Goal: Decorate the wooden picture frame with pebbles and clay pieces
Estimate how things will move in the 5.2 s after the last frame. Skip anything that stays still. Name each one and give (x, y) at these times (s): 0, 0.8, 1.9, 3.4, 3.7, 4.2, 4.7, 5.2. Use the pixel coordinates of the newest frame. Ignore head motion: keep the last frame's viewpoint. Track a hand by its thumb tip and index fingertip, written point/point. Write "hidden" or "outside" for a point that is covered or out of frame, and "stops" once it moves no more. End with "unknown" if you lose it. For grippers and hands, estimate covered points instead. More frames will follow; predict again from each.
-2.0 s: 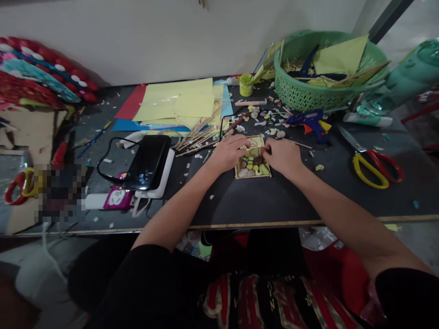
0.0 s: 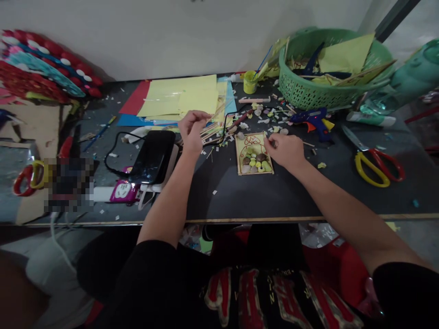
left hand: (205, 117)/(211, 120) (220, 130)/(223, 134) (254, 145)/(252, 125) (254, 145)/(254, 129) (256, 148)/(258, 134) (255, 145)/(255, 134) (255, 146)/(254, 145) (255, 151)/(255, 148)
right hand: (267, 140)/(270, 147) (274, 135)/(279, 142) (259, 142)/(254, 138) (259, 146)/(254, 142) (261, 144)/(256, 140) (261, 142)/(257, 142) (258, 146)/(260, 153) (258, 149)/(261, 156)

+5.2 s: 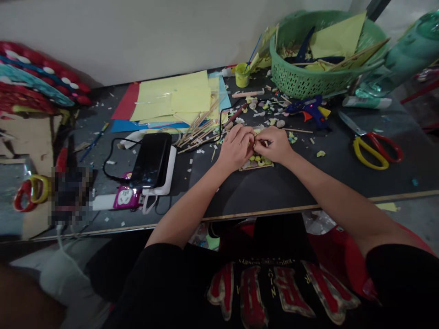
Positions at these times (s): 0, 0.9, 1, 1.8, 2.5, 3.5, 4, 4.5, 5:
thin white tape roll: hidden (276, 123) (287, 125) (291, 129) stops
left hand: (253, 145)/(253, 143) (253, 139)/(250, 139) (250, 134)/(248, 137) (248, 134)/(252, 136) (239, 137)/(242, 131) (253, 140)/(252, 131) (251, 136)/(252, 133) (253, 139)/(250, 133) (255, 145)/(248, 140)
right hand: (256, 144)/(260, 150) (269, 131)/(272, 137) (278, 130)/(282, 137) (255, 136)/(256, 137) (257, 134)/(256, 135) (253, 137)/(256, 117) (255, 137)/(258, 113) (255, 136)/(256, 120) (255, 140)/(254, 123)

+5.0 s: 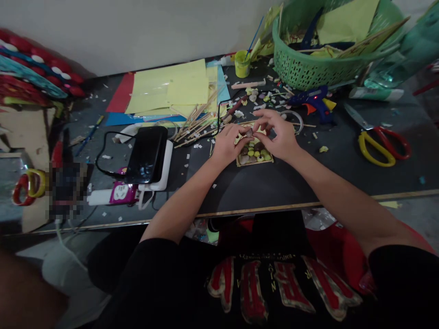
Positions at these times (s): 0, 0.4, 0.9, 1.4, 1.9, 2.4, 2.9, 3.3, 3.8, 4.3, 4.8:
small grey pebble: (249, 133) (249, 133) (249, 133) (249, 133) (249, 133) (249, 133) (249, 132) (249, 133) (248, 135) (248, 135) (244, 124)
left hand: (254, 139)/(246, 135) (254, 140)/(246, 134) (254, 139)/(246, 135) (253, 139)/(248, 134) (252, 140)/(247, 133) (251, 139)/(247, 132) (252, 139)/(247, 132) (250, 138)/(249, 132) (251, 140)/(247, 135) (249, 140)/(247, 135) (244, 127)/(247, 126)
right hand: (253, 134)/(253, 116) (253, 135)/(255, 113) (253, 135)/(257, 111) (253, 136)/(257, 115) (253, 136)/(262, 117) (252, 136)/(261, 117) (253, 135)/(266, 113) (254, 136)/(263, 118) (252, 138)/(260, 119) (252, 139)/(259, 120) (260, 127)/(273, 94)

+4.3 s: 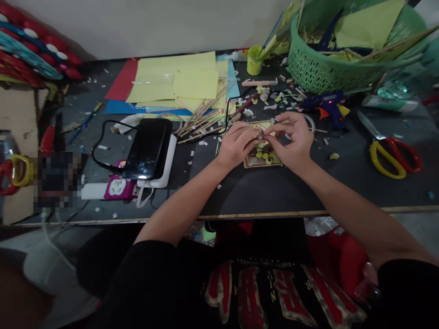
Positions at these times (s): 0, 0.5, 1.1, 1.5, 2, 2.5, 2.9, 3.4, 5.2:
small grey pebble: (261, 135) (257, 124) (260, 127) (260, 130) (261, 129) (260, 130) (262, 128) (260, 126) (259, 126)
left hand: (261, 140)/(258, 135) (259, 126)/(259, 126) (264, 132)/(262, 126) (266, 134)/(260, 131) (265, 133)/(259, 132) (263, 131)/(260, 135) (264, 129)/(259, 136) (260, 125)/(260, 131) (261, 127)/(259, 130)
right hand: (265, 140)/(274, 121) (276, 128)/(293, 94) (266, 133)/(266, 127) (265, 135)/(268, 116) (268, 137)/(264, 121) (265, 138)/(260, 121) (265, 132)/(265, 123) (262, 134)/(264, 125) (261, 135)/(269, 119)

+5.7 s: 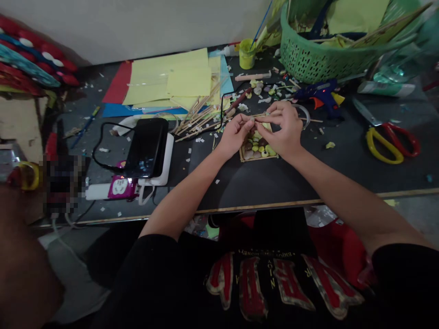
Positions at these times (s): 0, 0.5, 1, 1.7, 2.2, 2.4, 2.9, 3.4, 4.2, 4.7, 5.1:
right hand: (258, 125)/(264, 112) (255, 124)/(260, 106) (258, 125)/(263, 107) (258, 119)/(263, 97) (254, 124)/(268, 92) (254, 127)/(261, 101) (253, 128)/(257, 114) (257, 126)/(261, 110) (256, 132)/(262, 99) (252, 131)/(254, 118) (253, 130)/(255, 115)

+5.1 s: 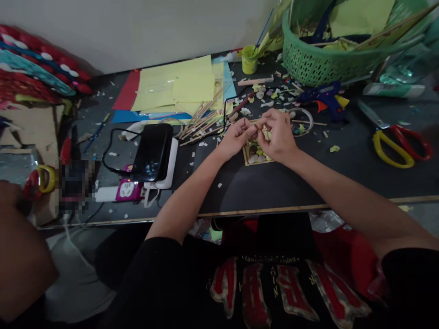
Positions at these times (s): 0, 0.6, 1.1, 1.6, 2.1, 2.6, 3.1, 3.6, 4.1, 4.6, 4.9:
left hand: (257, 127)/(250, 134) (253, 125)/(251, 131) (256, 127)/(250, 132) (261, 127)/(253, 132) (259, 128)/(256, 140) (257, 129)/(258, 132) (257, 131)/(260, 127) (254, 132)/(257, 128) (257, 128)/(258, 130) (236, 115)/(238, 131) (236, 115)/(239, 118)
right hand: (256, 135)/(258, 120) (261, 127)/(262, 120) (258, 131)/(267, 112) (259, 131)/(264, 121) (264, 129)/(265, 122) (284, 114)/(285, 101) (273, 125)/(268, 117) (267, 128)/(266, 110) (260, 131)/(265, 111) (270, 124)/(268, 109) (272, 122)/(269, 107)

